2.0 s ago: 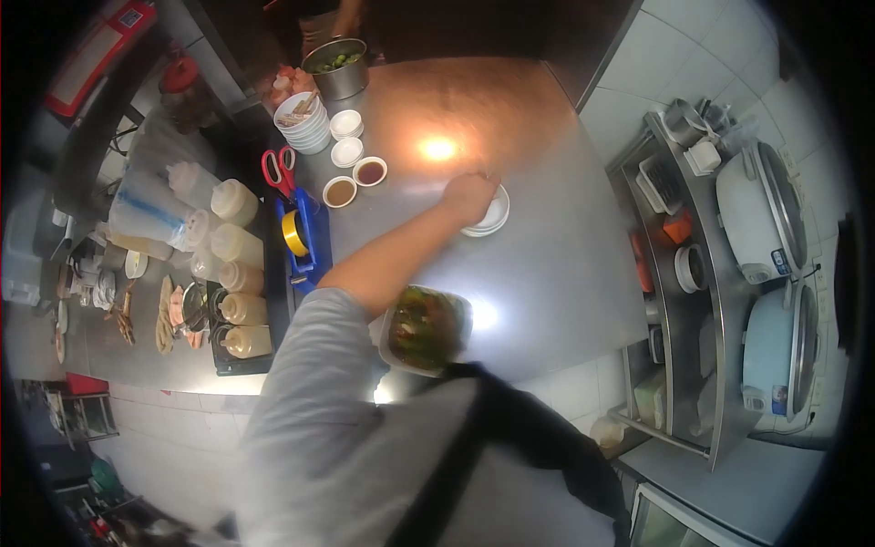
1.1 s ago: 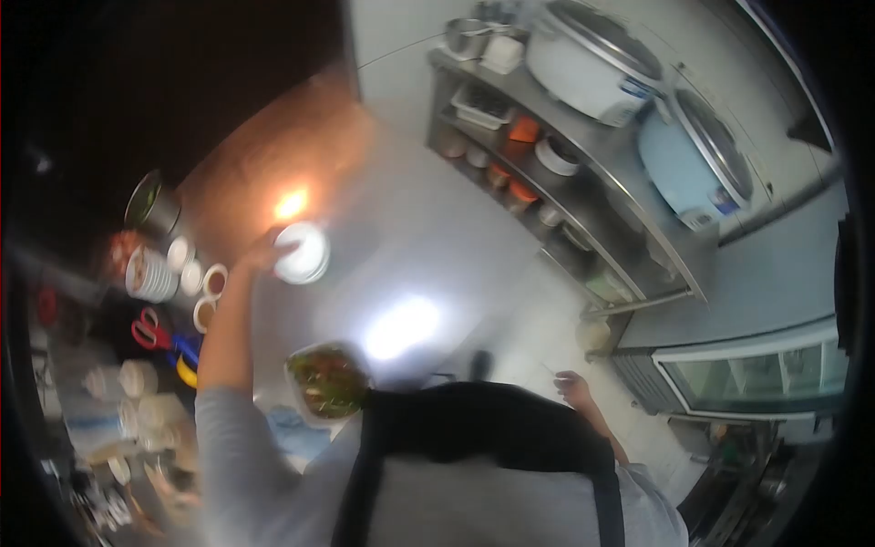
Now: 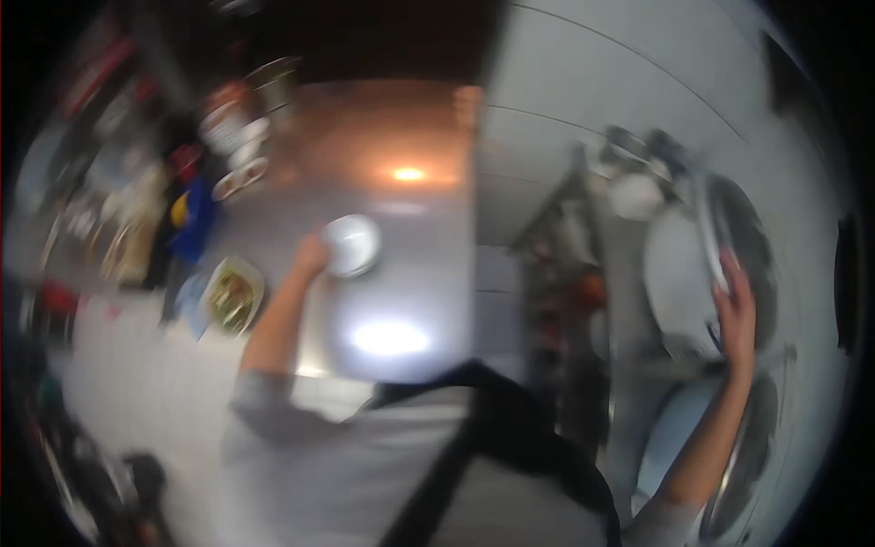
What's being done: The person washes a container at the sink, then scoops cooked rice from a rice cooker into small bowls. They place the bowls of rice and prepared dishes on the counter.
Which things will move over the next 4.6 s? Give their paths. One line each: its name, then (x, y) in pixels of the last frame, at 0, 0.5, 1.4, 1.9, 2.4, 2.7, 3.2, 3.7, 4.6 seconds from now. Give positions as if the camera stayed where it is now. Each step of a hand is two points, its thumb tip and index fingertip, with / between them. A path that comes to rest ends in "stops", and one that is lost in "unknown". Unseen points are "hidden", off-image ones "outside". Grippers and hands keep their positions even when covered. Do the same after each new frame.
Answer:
small white bowl: (351, 243) (347, 244) (493, 153) (564, 168) (558, 159) (566, 141) (655, 127) (750, 202) (750, 202)
steel rice cooker lid: (741, 253) (741, 251) (770, 426) (768, 422) (779, 407) stops
translucent white rice paddle: hidden (637, 156) (637, 156) (637, 156) (628, 147) (627, 147) (750, 198) (754, 291) (731, 282)
left hand: (322, 247)/(322, 228) (320, 234)/(323, 216) (486, 159)/(495, 157) (555, 148)/(566, 160) (536, 138)/(554, 144) (535, 122)/(564, 131) (659, 122)/(642, 108) (756, 221)/(748, 182) (758, 226)/(750, 184)
right hand: (717, 288)/(725, 255) (764, 242)/(770, 227) (786, 428)/(791, 411) (783, 420)/(794, 407) (647, 158)/(646, 155) (650, 150)/(650, 151) (772, 205)/(771, 206) (762, 298)/(761, 302) (734, 284)/(733, 286)

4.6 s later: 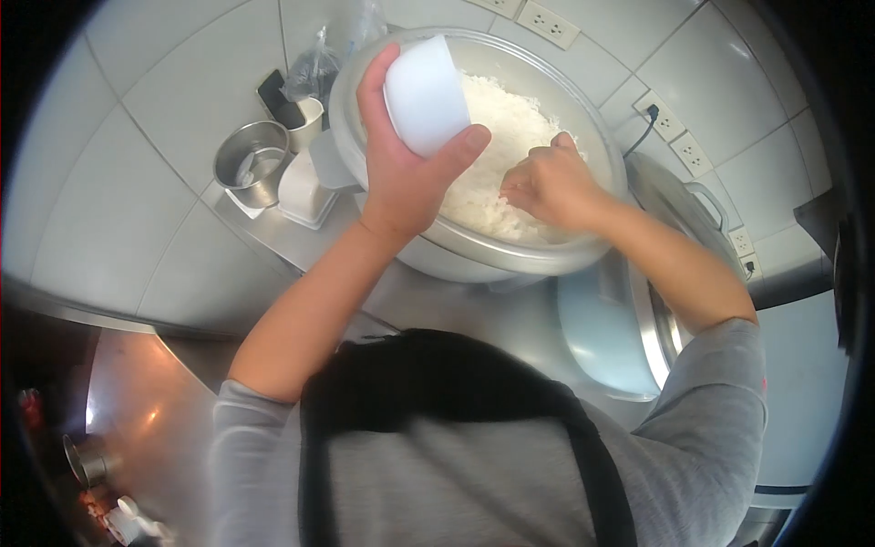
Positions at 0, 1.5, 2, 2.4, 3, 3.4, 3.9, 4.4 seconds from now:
small white bowl: (427, 96) (499, 61) (425, 59) (417, 60) (409, 60) (416, 61) (415, 44) (403, 41)
translucent white rice paddle: (509, 196) (527, 15) (509, 103) (495, 161) (484, 151) (449, 62) (458, 28) (438, 60)
left hand: (486, 133)/(398, 54) (432, 10)/(491, 31) (391, 30)/(413, 41) (385, 31)/(411, 40) (360, 31)/(401, 37) (359, 32)/(409, 37) (352, 25)/(407, 19) (361, 30)/(379, 14)
right hand: (517, 200)/(517, 201) (598, 62)/(561, 20) (552, 84)/(550, 86) (505, 166)/(504, 168) (526, 145)/(519, 147) (492, 95)/(473, 68) (495, 83)/(483, 51) (468, 106)/(460, 71)

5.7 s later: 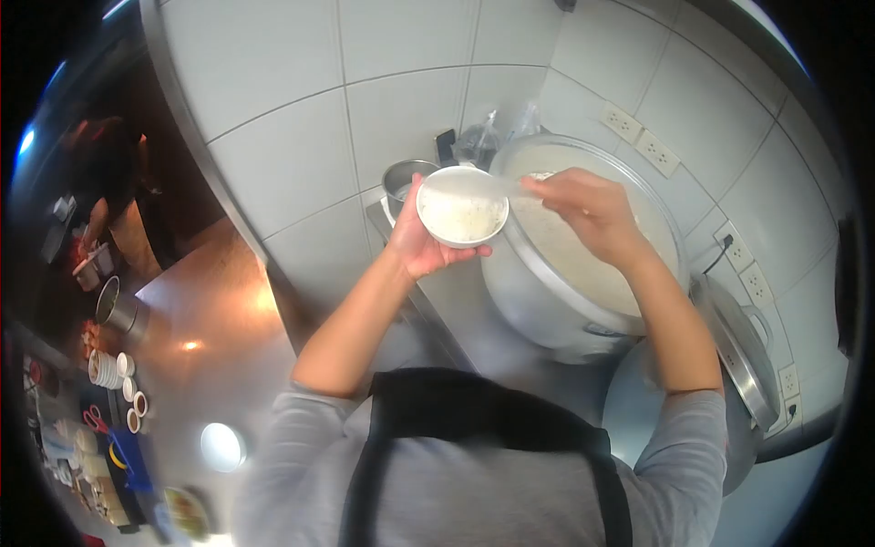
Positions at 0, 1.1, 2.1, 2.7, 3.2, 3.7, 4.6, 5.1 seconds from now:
small white bowl: (462, 206) (342, 229) (173, 381) stops
small white bowl: (223, 446) (223, 446) (212, 442) (192, 393) (293, 265) (305, 274) (395, 217) (588, 186)
translucent white rice paddle: (484, 186) (372, 174) hidden (594, 207) (594, 175) (579, 210) (583, 264) (613, 173)
left hand: (415, 173)/(482, 188) (289, 230)/(336, 211) (209, 435)/(199, 429) (172, 402)/(164, 395) (249, 305)/(266, 283) (249, 309)/(271, 287) (327, 213)/(366, 203) (560, 145)/(583, 164)
right hand: (550, 213)/(521, 193) (422, 195)/(396, 174) (663, 187)/(657, 176) (610, 211)/(609, 212) (614, 169)/(614, 172) (590, 207)/(592, 209) (599, 267)/(597, 269) (630, 166)/(633, 167)

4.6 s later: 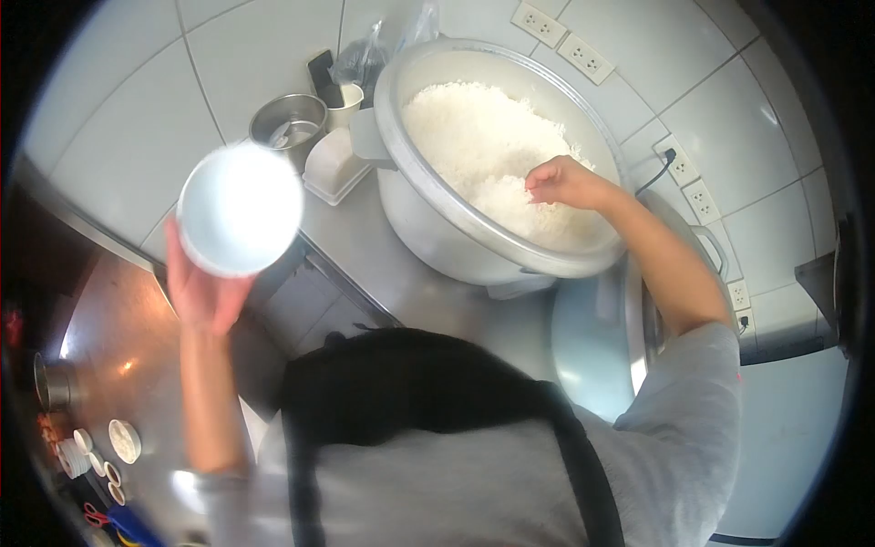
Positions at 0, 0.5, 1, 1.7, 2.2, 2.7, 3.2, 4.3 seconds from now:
small white bowl: (239, 209) (518, 99) (468, 80) (459, 83) (454, 81) (456, 82) (456, 83) (529, 70)
translucent white rice paddle: (511, 193) (559, 86) (592, 113) (589, 202) (590, 148) (557, 152) (532, 216) (551, 69)
left hand: (166, 223)/(215, 184) (479, 50)/(508, 73) (457, 48)/(450, 54) (453, 57)/(428, 52) (449, 59)/(426, 51) (459, 65)/(430, 49) (457, 66)/(428, 48) (487, 31)/(518, 48)
right hand: (532, 195)/(530, 198) (583, 79)/(588, 79) (614, 108)/(618, 110) (611, 208)/(617, 211) (616, 139)/(612, 141) (577, 171)/(582, 174) (553, 213)/(554, 212) (593, 118)/(563, 78)

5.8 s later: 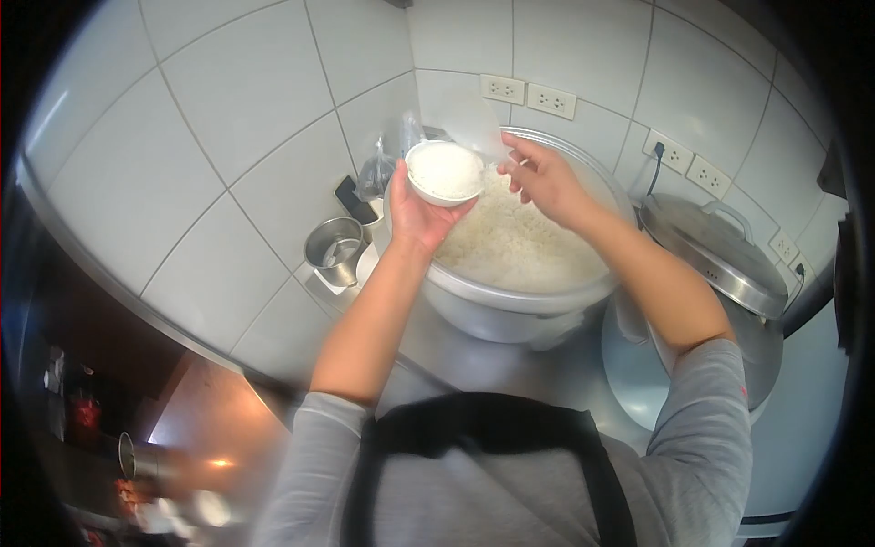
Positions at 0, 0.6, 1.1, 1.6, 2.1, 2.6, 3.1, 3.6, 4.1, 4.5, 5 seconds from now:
small white bowl: (444, 172) (440, 171) (444, 173) (439, 175) (475, 188) (467, 184) (462, 189) (410, 213) (331, 291) (259, 384) (216, 485)
translucent white rice paddle: (477, 130) (501, 128) (471, 149) (459, 146) (489, 124) (480, 161) (467, 175) (404, 186) (309, 221) (297, 223) (353, 149)
left hand: (402, 161)/(442, 150) (399, 164)/(435, 148) (411, 165)/(434, 150) (399, 162)/(433, 150) (422, 159)/(470, 155) (415, 158)/(475, 161) (406, 165)/(476, 168) (344, 200)/(405, 186) (265, 293)/(313, 264) (226, 397)/(249, 366) (215, 496)/(223, 489)
right hand: (504, 167)/(496, 138) (513, 167)/(511, 138) (503, 179)/(483, 149) (523, 172)/(482, 145) (528, 139)/(512, 124) (535, 166)/(507, 147) (530, 177)/(495, 172) (475, 203)/(444, 187) (368, 233)/(338, 221) (321, 225)/(311, 206) (390, 172)/(385, 152)

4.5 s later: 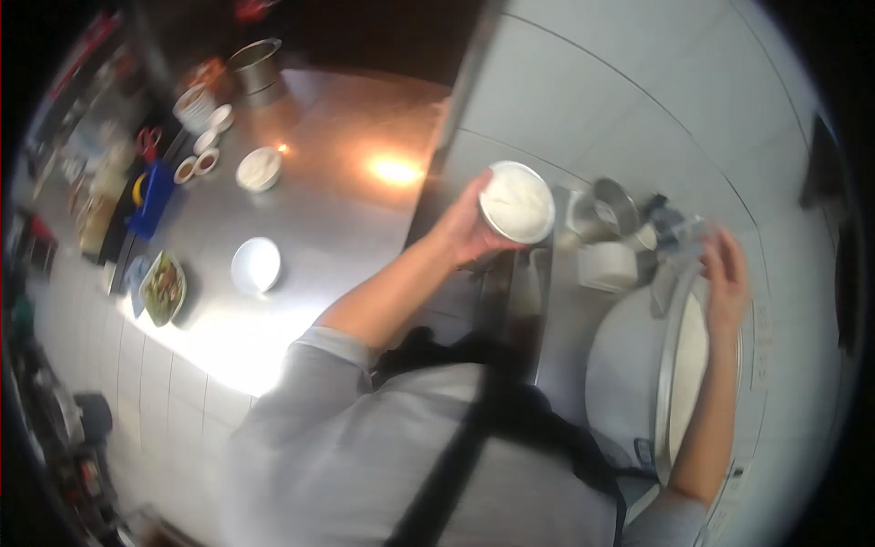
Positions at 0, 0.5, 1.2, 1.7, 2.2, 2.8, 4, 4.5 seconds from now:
small white bowl: (517, 202) (302, 166) (318, 160) stops
small white bowl: (256, 265) (256, 265) (279, 255) (587, 196) (722, 261) (730, 315) (736, 343) (738, 332)
translucent white rice paddle: (700, 219) (737, 238) (714, 331) (689, 389) (716, 373) (682, 389) (759, 359) (783, 348)
left hand: (482, 163)/(518, 178) (277, 168)/(289, 171) (254, 251)/(252, 236) (536, 171)/(548, 176) (717, 222)/(729, 249) (746, 320)/(745, 290) (753, 310)/(743, 329) (746, 288)/(752, 329)
right hand: (711, 250)/(715, 230) (731, 282)/(739, 268) (730, 369)/(732, 367) (693, 397)/(691, 401) (725, 383)/(721, 387) (691, 401)/(691, 404) (768, 373)/(769, 364) (768, 396)/(782, 366)

